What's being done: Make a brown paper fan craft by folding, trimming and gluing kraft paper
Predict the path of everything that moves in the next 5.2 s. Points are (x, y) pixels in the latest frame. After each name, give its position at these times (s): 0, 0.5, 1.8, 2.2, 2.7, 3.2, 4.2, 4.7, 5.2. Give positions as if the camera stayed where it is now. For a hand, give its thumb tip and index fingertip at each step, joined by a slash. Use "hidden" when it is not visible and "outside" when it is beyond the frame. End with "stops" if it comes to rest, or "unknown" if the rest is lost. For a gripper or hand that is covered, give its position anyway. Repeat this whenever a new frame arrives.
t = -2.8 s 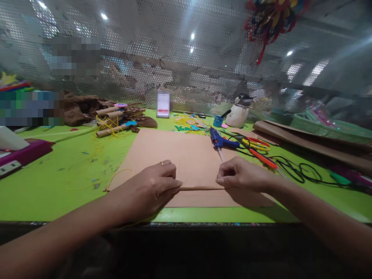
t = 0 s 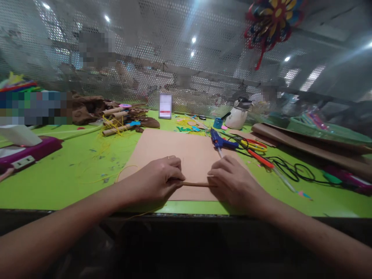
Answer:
kraft paper tube wrapped around a folded fan: (189, 184) (188, 182) (189, 176) stops
left hand: (183, 182)/(182, 190) (183, 179)/(184, 183) (185, 174)/(183, 179) (187, 175)/(183, 180) (188, 173)/(181, 180) (188, 172)/(182, 181) (187, 173)/(184, 178) (187, 173)/(185, 178) (186, 174)/(181, 180)
right hand: (210, 179)/(208, 183) (200, 182)/(203, 189) (205, 177)/(204, 183) (211, 178)/(210, 182) (217, 176)/(213, 177) (220, 176)/(220, 184) (221, 173)/(222, 178) (217, 174)/(213, 178) (218, 174)/(216, 179)

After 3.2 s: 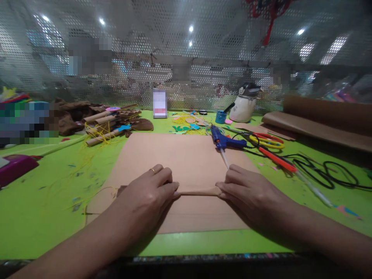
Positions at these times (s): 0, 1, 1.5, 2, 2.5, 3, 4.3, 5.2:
kraft paper tube wrapped around a folded fan: (185, 191) (186, 190) (184, 192) (183, 192) (183, 192) (184, 191) (188, 181) (184, 181)
left hand: (179, 191)/(175, 200) (178, 193)/(176, 197) (178, 193)/(178, 196) (178, 193)/(174, 198) (178, 193)/(172, 199) (178, 190)/(174, 198) (182, 182)/(180, 188) (176, 186)/(174, 192)
right hand: (223, 193)/(224, 201) (224, 188)/(226, 194) (219, 192)/(215, 195) (221, 191)/(218, 196) (218, 193)/(219, 200) (217, 191)/(216, 198) (214, 173)/(219, 184) (222, 181)/(223, 189)

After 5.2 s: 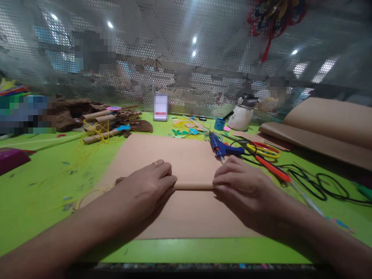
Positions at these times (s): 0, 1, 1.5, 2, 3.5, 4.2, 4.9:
kraft paper tube wrapped around a folded fan: (183, 185) (180, 184) (180, 187) (178, 184) (176, 180) (174, 178) (175, 183)
right hand: (220, 187)/(220, 195) (219, 185)/(212, 186) (217, 190)/(215, 195) (215, 184)/(209, 192) (208, 183)/(204, 189) (199, 177)/(202, 187) (203, 177)/(208, 194)

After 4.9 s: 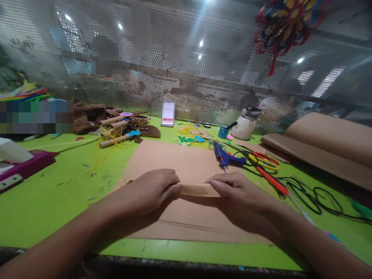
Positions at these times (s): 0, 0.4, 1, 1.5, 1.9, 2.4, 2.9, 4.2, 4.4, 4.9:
kraft paper tube wrapped around a folded fan: (186, 189) (186, 191) (184, 195) (182, 195) (183, 187) (183, 166) (183, 150) (180, 161) (180, 162) (183, 165)
left hand: (183, 186)/(175, 198) (182, 187)/(175, 200) (181, 191)/(173, 203) (176, 194)/(167, 205) (181, 187)/(163, 194) (162, 172)/(161, 182) (183, 171)/(186, 169) (183, 152)/(186, 161) stops
right hand: (211, 186)/(214, 201) (211, 186)/(216, 202) (209, 206)/(210, 215) (208, 203)/(215, 209) (207, 197)/(212, 199) unknown

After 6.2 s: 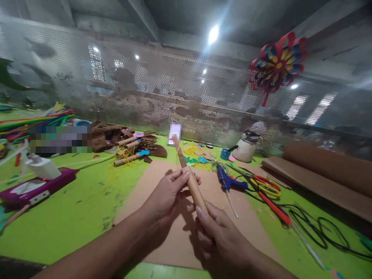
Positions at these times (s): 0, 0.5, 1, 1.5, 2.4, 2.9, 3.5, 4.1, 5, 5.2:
left hand: (194, 174)/(196, 177) (194, 177)/(196, 180) (197, 180)/(196, 182) (197, 177)/(200, 178) (205, 188)/(203, 184) (195, 182)/(197, 180) (199, 185)/(201, 177) (200, 184)/(204, 177) (200, 184)/(202, 180) (201, 184)/(205, 181)

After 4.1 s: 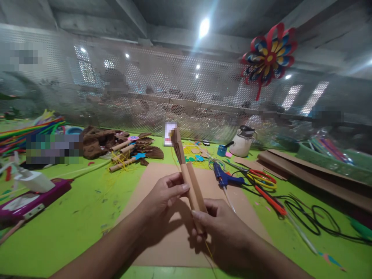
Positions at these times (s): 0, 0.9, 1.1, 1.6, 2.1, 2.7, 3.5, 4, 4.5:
kraft paper tube wrapped around a folded fan: (189, 184) (189, 184) (190, 185) (188, 185) (186, 183) (188, 190) (187, 188) (191, 192) (192, 192)
blue hot glue gun: (221, 175) (221, 175) (221, 175) (221, 175) (221, 175) (222, 175) (230, 180) (234, 180) (234, 179)
left hand: (194, 187)/(199, 178) (194, 186)/(198, 181) (196, 186)/(200, 182) (194, 186)/(195, 182) (191, 183)/(191, 182) (195, 189)/(195, 188) (194, 185)/(196, 181) (198, 190)/(200, 185) (200, 194)/(202, 184)
right hand: (191, 213)/(193, 223) (190, 212)/(187, 223) (192, 208)/(186, 218) (191, 219)/(197, 234) unknown

